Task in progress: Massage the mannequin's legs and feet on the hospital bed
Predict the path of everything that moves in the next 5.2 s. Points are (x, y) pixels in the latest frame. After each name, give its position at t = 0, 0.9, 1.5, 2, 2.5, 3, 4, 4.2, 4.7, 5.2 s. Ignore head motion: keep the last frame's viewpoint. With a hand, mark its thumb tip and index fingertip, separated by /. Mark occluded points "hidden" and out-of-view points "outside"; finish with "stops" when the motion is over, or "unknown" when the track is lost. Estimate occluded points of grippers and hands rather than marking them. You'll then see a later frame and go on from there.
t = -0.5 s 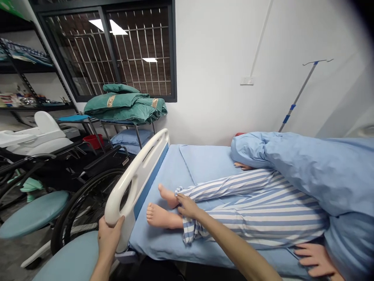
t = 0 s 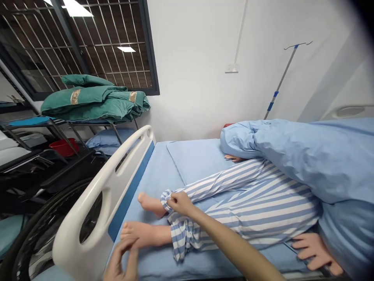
right hand: (169, 200)/(172, 203) (183, 175)/(188, 182) (190, 172)/(194, 178) (195, 170)/(198, 175) (200, 166)/(203, 172) (204, 168)/(208, 173) (213, 166)/(214, 171) (212, 168)/(212, 173) (205, 174)/(209, 179) (177, 181)/(182, 185)

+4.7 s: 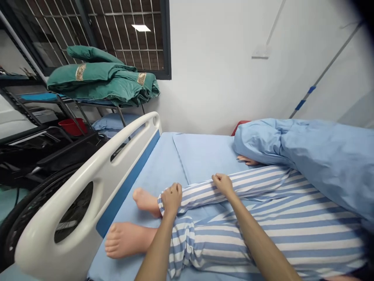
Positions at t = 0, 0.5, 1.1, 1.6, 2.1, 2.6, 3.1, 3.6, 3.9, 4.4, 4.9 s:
left hand: (176, 184)/(177, 188) (176, 183)/(177, 188) (182, 179)/(184, 185) (191, 174)/(191, 182) (192, 175)/(195, 183) (200, 170)/(203, 177) (203, 174)/(205, 181) (213, 168)/(215, 176) (214, 170)/(215, 177) (175, 177)/(176, 185) (176, 183)/(177, 188)
right hand: (214, 175)/(219, 182) (180, 178)/(186, 185) (184, 176)/(190, 182) (195, 175)/(201, 180) (200, 170)/(206, 176) (203, 169)/(207, 177) (209, 169)/(215, 177) (217, 163)/(217, 173) (221, 166)/(227, 175) (218, 170)/(224, 178) (187, 171)/(189, 180)

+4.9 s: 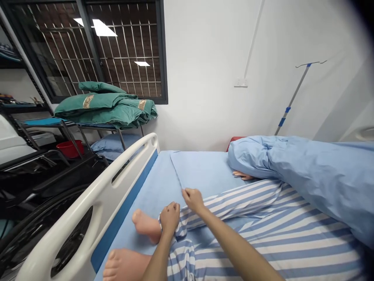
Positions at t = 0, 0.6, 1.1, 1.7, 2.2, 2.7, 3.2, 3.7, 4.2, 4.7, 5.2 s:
left hand: (175, 204)/(176, 209) (177, 193)/(180, 202) (181, 199)/(182, 207) (192, 197)/(192, 205) (193, 196)/(191, 204) (205, 193)/(207, 196) (207, 191)/(206, 199) (215, 189)/(211, 199) (190, 217)/(188, 225) (170, 247)/(172, 248) (168, 250)/(172, 246)
right hand: (185, 191)/(187, 199) (180, 192)/(178, 202) (188, 195)/(192, 204) (194, 190)/(196, 199) (205, 189)/(208, 198) (206, 186)/(210, 193) (211, 188)/(215, 195) (217, 185)/(220, 192) (218, 188)/(221, 194) (211, 195)/(213, 201) (171, 238)/(171, 249)

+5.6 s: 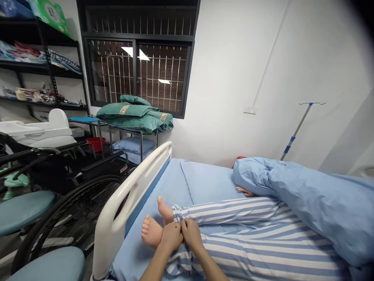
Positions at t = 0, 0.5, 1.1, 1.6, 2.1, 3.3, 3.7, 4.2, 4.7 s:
left hand: (180, 229)/(181, 231) (181, 230)/(183, 227) (181, 230)/(182, 228) (181, 230)/(183, 229) (181, 216)/(184, 216) (190, 216)/(193, 218) (188, 220)/(192, 224) stops
right hand: (184, 221)/(182, 229) (185, 222)/(184, 229) (188, 213)/(193, 222) (182, 220)/(185, 229) (186, 215)/(182, 224) (194, 217)/(188, 224) (191, 218)/(189, 228) (194, 219)/(192, 230) (195, 218)/(192, 228)

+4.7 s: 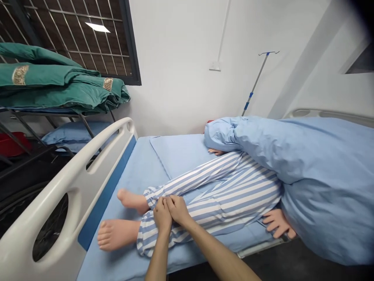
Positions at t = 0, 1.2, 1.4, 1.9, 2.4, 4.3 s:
left hand: (165, 200)/(169, 202) (177, 195)/(180, 196) (176, 195)/(180, 198) (177, 197)/(181, 201) (180, 199)/(184, 204) unknown
right hand: (169, 198)/(168, 208) (182, 196)/(185, 204) (183, 196)/(187, 203) (182, 195)/(186, 203) (183, 194)/(187, 203) (177, 201)/(186, 207)

